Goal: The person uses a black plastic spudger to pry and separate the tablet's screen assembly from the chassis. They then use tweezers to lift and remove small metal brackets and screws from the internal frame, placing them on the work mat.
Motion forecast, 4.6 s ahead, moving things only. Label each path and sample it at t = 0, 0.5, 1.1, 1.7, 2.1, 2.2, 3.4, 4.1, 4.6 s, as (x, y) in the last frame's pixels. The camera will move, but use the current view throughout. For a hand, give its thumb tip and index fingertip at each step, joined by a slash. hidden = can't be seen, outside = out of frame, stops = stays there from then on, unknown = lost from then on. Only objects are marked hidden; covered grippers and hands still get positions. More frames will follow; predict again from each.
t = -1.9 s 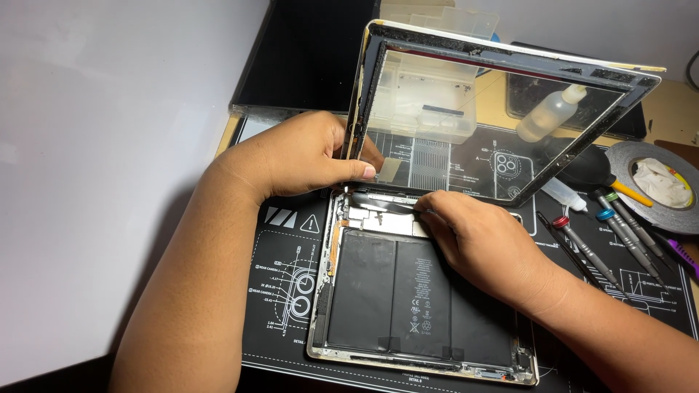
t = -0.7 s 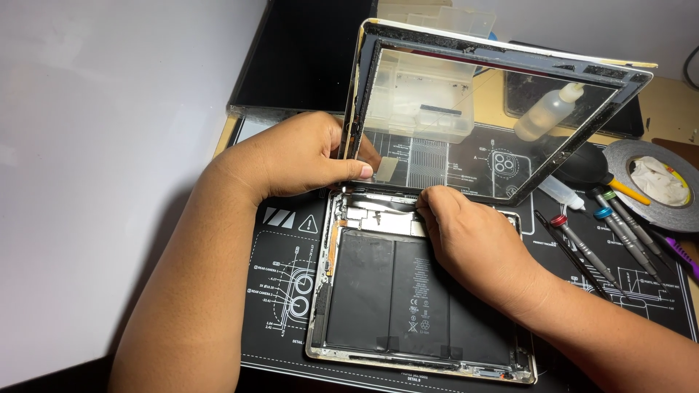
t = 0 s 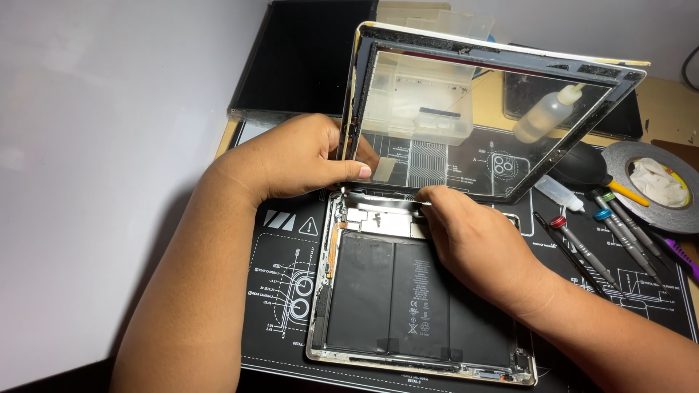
glass touchscreen panel with frame: (472, 118) (470, 105) (474, 107) (464, 114) (458, 115) (453, 110) (471, 110) (498, 125) (499, 125)
open tablet chassis with battery: (418, 291) (418, 291) (418, 291) (418, 291) (418, 291) (418, 291) (439, 290) (466, 300) (471, 301)
left hand: (368, 171)/(380, 176) (364, 165)/(377, 164) (366, 167)/(378, 164) (364, 173)/(376, 161) (368, 173)/(382, 165) (367, 172)/(377, 164) (382, 180)/(392, 168) (409, 190)/(424, 180) (405, 191)/(418, 181)
right hand: (429, 216)/(426, 199) (503, 191)/(497, 182) (525, 155)/(571, 108) (529, 151)/(574, 123) (526, 159)/(585, 109) (535, 173)/(637, 109) (394, 364)/(363, 351) (402, 385)/(347, 354) (397, 387)/(348, 360)

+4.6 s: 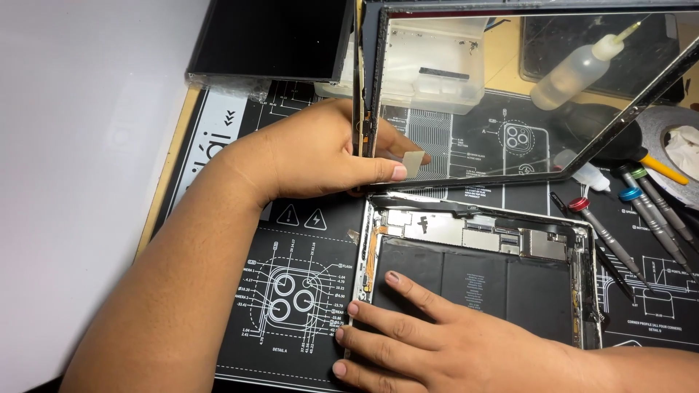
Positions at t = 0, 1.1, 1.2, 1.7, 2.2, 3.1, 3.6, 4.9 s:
glass touchscreen panel with frame: (519, 87) (504, 85) (500, 84) (493, 82) (493, 84) (485, 87) (490, 87) (482, 87)
black tweezers: (598, 251) (598, 251) (598, 251) (598, 251) (598, 251) (598, 251) (612, 256) hidden
left hand: (401, 172)/(416, 158) (395, 171)/(413, 159) (396, 170)/(414, 158) (389, 168)/(405, 155) (387, 168)/(402, 155) (387, 169)/(401, 157) stops
right hand: outside/(335, 368) (401, 392)/(344, 364) (402, 392)/(348, 351) outside/(360, 339) outside/(367, 345) (610, 279)/(639, 269) (612, 262)/(630, 253) (562, 332)/(523, 305)

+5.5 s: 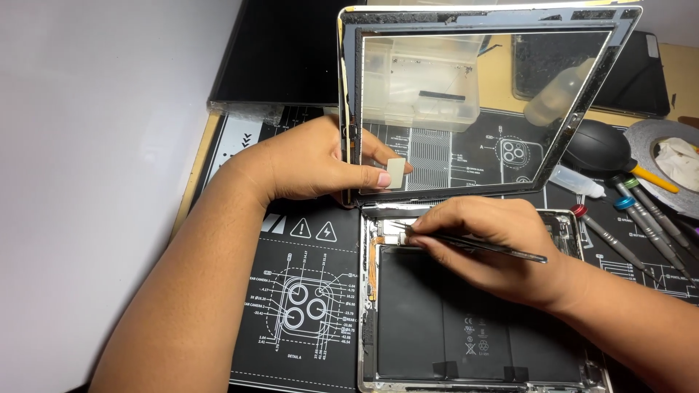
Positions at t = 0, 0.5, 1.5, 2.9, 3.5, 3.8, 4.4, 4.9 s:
black tweezers: (472, 241) (449, 249) (441, 257) (439, 263) (437, 259) (436, 254) (442, 234) (443, 238)
right hand: (419, 245)/(418, 232) (419, 246)/(413, 239) (411, 253)/(409, 243) (412, 249)/(403, 244) (414, 250)/(402, 246) (415, 247)/(404, 245) (416, 234)/(411, 235) (410, 247)/(412, 240)

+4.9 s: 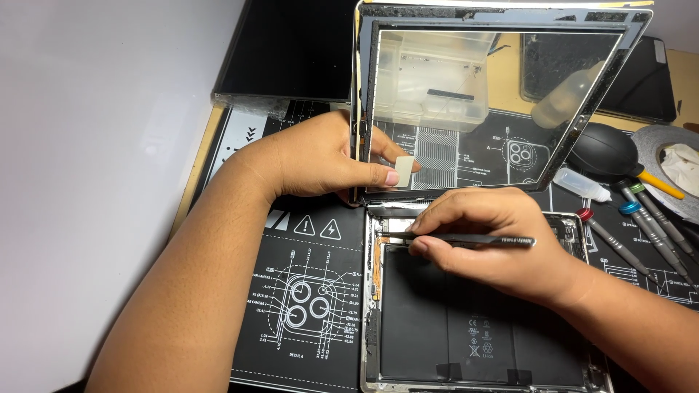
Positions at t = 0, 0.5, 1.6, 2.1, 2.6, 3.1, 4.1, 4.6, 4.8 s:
black tweezers: (461, 238) (468, 238) (473, 241) (457, 223) (451, 223) (455, 222) (460, 228) (453, 215) (453, 213)
right hand: (416, 247)/(419, 241) (422, 239)/(437, 239) (440, 253)/(433, 250) (422, 235)/(419, 234) (419, 241)/(415, 235) (422, 240)/(419, 235) (424, 240)/(425, 229) (415, 228)/(417, 226) (415, 224)/(419, 227)

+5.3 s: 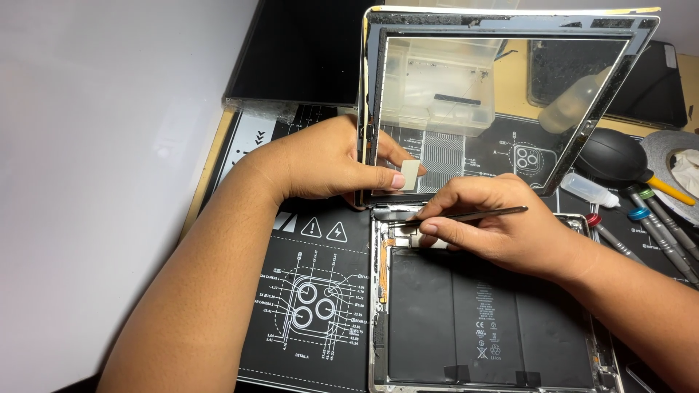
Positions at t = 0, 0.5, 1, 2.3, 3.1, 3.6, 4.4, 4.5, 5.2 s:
glass touchscreen panel with frame: (489, 110) (490, 110) (492, 90) (486, 93) (471, 87) (438, 23) (513, 64) (504, 70) (463, 164)
black tweezers: (462, 216) (484, 240) (522, 248) (477, 252) (486, 254) (533, 282) (617, 154) (646, 140) (631, 126)
black LCD panel: (299, 50) (299, 50) (299, 50) (299, 50) (299, 50) (299, 50) (299, 50) (299, 50) (317, 30)
left hand: (403, 186)/(417, 174) (403, 184)/(418, 173) (402, 173)/(419, 159) (403, 178)/(417, 169) (395, 170)/(409, 159) (382, 121)/(408, 93) (456, 188)/(465, 157) (424, 246)/(461, 161) (331, 113)/(331, 85)
right hand: (426, 228)/(425, 228) (444, 240)/(439, 230) (478, 233)/(463, 236) (456, 213)/(483, 228) (450, 220)/(467, 199) (486, 241)/(489, 224) (634, 101)/(561, 98) (632, 98)/(568, 99) (584, 110)/(531, 141)

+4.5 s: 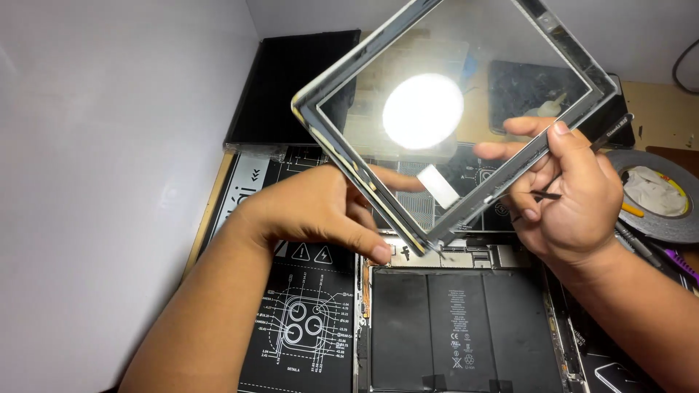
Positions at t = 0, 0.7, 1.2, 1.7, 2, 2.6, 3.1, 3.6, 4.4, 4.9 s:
glass touchscreen panel with frame: (453, 109) (432, 188) (389, 189) (343, 143) (332, 121) (318, 119) (326, 122) (332, 129) (333, 129) (339, 124)
black tweezers: (573, 162) (565, 149) (504, 142) (439, 94) (417, 76) (388, 68) (401, 89) (401, 88) (401, 87) (432, 112)
black LCD panel: (286, 87) (299, 85) (295, 71) (291, 67) (292, 66) (291, 69) (292, 77) (292, 83) stops
left hand: (386, 261)/(423, 187) (315, 150)/(314, 128) (295, 127)/(292, 110) (291, 120)/(282, 106) (291, 122)/(282, 107) (299, 128)/(285, 113) (298, 136)/(294, 117) (300, 146)/(301, 128) (303, 209)/(305, 109) (307, 190)/(306, 113)
right hand: (557, 128)/(508, 130) (526, 138)/(486, 166) (469, 131)/(434, 163) (412, 87)/(388, 120) (394, 65)/(371, 100) (366, 64)/(346, 85) (378, 81)/(373, 95) (379, 92)/(379, 102) (377, 82)/(365, 84) (411, 102)/(389, 90)

